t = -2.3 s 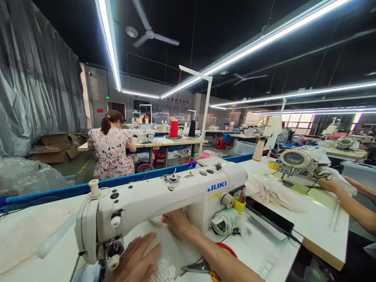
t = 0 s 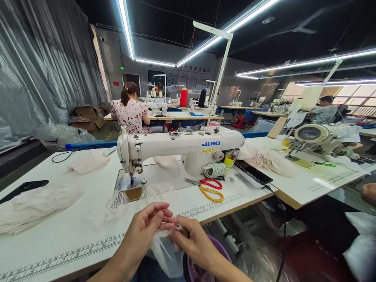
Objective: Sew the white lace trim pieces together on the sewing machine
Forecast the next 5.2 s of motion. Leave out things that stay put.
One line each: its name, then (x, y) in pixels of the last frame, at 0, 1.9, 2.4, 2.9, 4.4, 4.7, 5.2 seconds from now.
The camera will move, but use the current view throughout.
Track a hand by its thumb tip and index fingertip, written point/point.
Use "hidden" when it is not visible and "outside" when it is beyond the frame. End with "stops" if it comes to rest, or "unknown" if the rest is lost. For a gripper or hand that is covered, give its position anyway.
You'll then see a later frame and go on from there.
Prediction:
sheer mesh fabric piece: (166, 251) (114, 217) hidden hidden (113, 215) stops
sheer mesh fabric piece: hidden hidden (168, 163) (171, 164) (212, 262) outside outside
left hand: (167, 210)/(169, 208) (98, 198)/(104, 201) unknown
right hand: (167, 236)/(169, 237) (120, 197)/(123, 204) (162, 175)/(162, 174) (175, 167)/(175, 168) outside outside/(171, 253) (171, 246)/(176, 258)

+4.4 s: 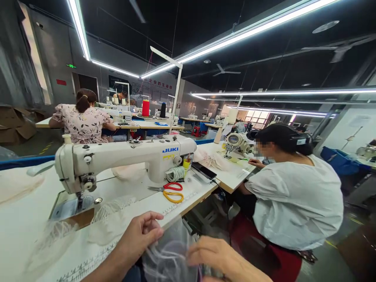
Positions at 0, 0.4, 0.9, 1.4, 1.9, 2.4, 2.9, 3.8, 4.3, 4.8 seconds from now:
white lace piece: (52, 243) (52, 243) (52, 243) (52, 243) (56, 242) (72, 234) (73, 232) (75, 237) (77, 231) (86, 223)
white lace piece: (110, 221) (110, 221) (110, 221) (110, 221) (106, 215) (132, 184) stops
sheer mesh fabric piece: (44, 257) (44, 257) (44, 257) (44, 257) (41, 252) (73, 244) (61, 243) hidden hidden hidden
sheer mesh fabric piece: (167, 255) outside outside (117, 251) (103, 220) (121, 183) hidden hidden hidden hidden
left hand: (167, 230)/(165, 222) (138, 277)/(151, 270) (118, 280)/outside (110, 235)/(106, 252) (22, 242)/(42, 233) (56, 257)/(69, 247) (55, 210)/(54, 222) (62, 216)/(63, 221) (66, 212)/(74, 217) (71, 205)/(81, 203)
right hand: (201, 281)/(189, 267) outside/(129, 268) (127, 259)/(133, 271) (131, 234)/(135, 244) (115, 215)/(108, 206) (81, 216)/(80, 208) (80, 204)/(78, 208) (85, 211)/(77, 213) (83, 209)/(79, 215) (94, 200)/(89, 206)

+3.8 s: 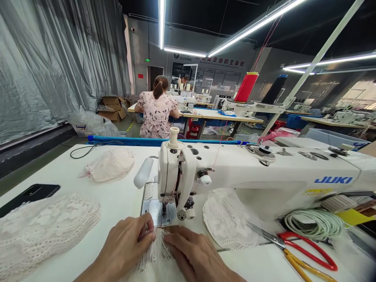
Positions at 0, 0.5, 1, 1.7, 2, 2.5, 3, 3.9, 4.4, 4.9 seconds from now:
white lace piece: (156, 255) (160, 252) (167, 242) (165, 242) (163, 242) (162, 239) (162, 238) (162, 234) (161, 220) (161, 217)
left hand: (148, 230)/(149, 236) (154, 234)/(161, 242) (156, 219)/(165, 220) outside/(167, 274) (148, 259)/(158, 271) (158, 258)/(159, 269) (152, 265)/(163, 272) (159, 269)/(159, 277) (165, 232)/(168, 227) (165, 226)/(166, 217)
right hand: (174, 246)/(164, 240) (174, 245)/(168, 250) (182, 229)/(176, 234) outside/(172, 274) (169, 273)/(171, 270) (172, 259)/(168, 261) (174, 269)/(173, 281) outside/(172, 281) (165, 260)/(173, 223) (165, 253)/(172, 214)

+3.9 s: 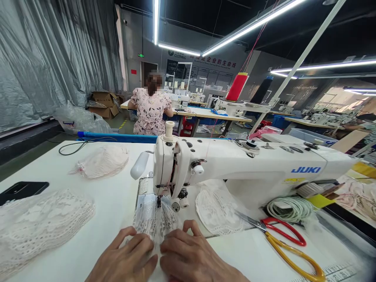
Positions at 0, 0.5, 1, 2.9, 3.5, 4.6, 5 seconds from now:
white lace piece: (157, 225) (156, 212) (156, 210) outside hidden hidden hidden
left hand: (155, 254)/(155, 263) (160, 223)/(163, 219) (160, 218)/(161, 210) unknown
right hand: (163, 281)/(167, 265) (160, 247)/(167, 214) (160, 242)/(166, 207) (139, 271)/(149, 237) unknown

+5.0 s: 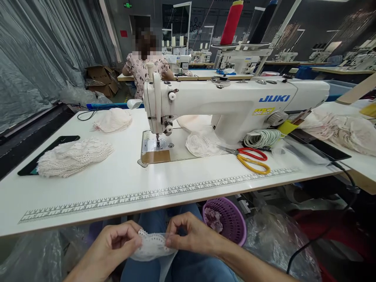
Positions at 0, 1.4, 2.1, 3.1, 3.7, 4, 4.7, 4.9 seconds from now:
white lace piece: (152, 246) (155, 253) (156, 258) (157, 263) (161, 255) (162, 261) (164, 253) (164, 253)
left hand: (144, 235)/(140, 253) (149, 250)/(140, 258) (156, 264)/(155, 253) (156, 254)/(157, 261) (156, 245)/(158, 255) (164, 248)/(162, 260) (166, 251)/(165, 256) (163, 241)/(165, 256)
right hand: (164, 246)/(171, 246) (163, 262)/(167, 255) (165, 264)/(170, 258) (174, 260)/(174, 259) (170, 262)/(176, 259) (171, 276)/(175, 261) (166, 262)/(177, 248) (166, 260)/(177, 247)

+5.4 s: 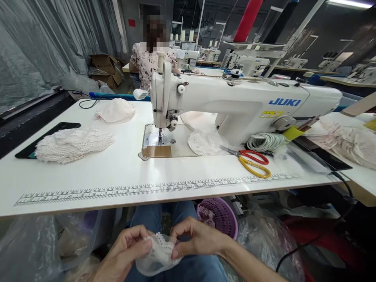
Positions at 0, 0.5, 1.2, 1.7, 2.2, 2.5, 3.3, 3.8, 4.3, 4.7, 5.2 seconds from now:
white lace piece: (157, 253) (159, 246) (155, 247) (156, 251) (149, 261) (145, 262) (145, 164) (156, 151) (155, 146) (154, 143) (154, 132)
left hand: (154, 236)/(148, 250) (154, 227)/(147, 242) (153, 221)/(147, 230) (156, 226)/(148, 233) (156, 231)/(146, 241) (154, 231)/(147, 240) (155, 149)/(151, 157) (153, 140)/(161, 143) (155, 137)/(161, 142) (155, 135)/(155, 142) (156, 141)/(162, 146)
right hand: (174, 261)/(171, 256) (179, 258)/(175, 252) (184, 249)/(175, 244) (176, 242)/(168, 233) (175, 253)/(170, 256) (174, 259)/(167, 264) (163, 166)/(161, 172) (163, 149)/(161, 153) (165, 144)/(164, 148) (166, 141)/(162, 136) (164, 144)/(164, 144)

